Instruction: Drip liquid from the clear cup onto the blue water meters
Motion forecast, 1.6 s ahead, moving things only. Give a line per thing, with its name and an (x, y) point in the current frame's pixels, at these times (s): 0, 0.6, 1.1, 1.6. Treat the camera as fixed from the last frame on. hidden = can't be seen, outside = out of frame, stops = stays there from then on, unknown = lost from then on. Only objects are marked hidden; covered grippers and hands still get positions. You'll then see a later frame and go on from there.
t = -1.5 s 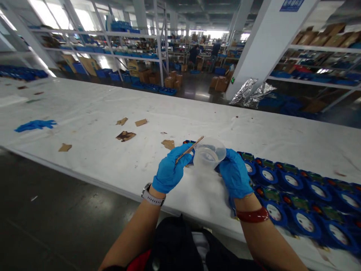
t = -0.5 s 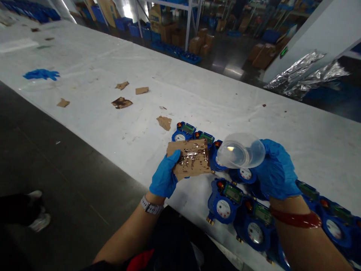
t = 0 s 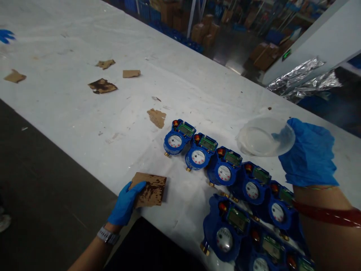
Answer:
clear plastic cup: (253, 150) (245, 130) (240, 130) (239, 130)

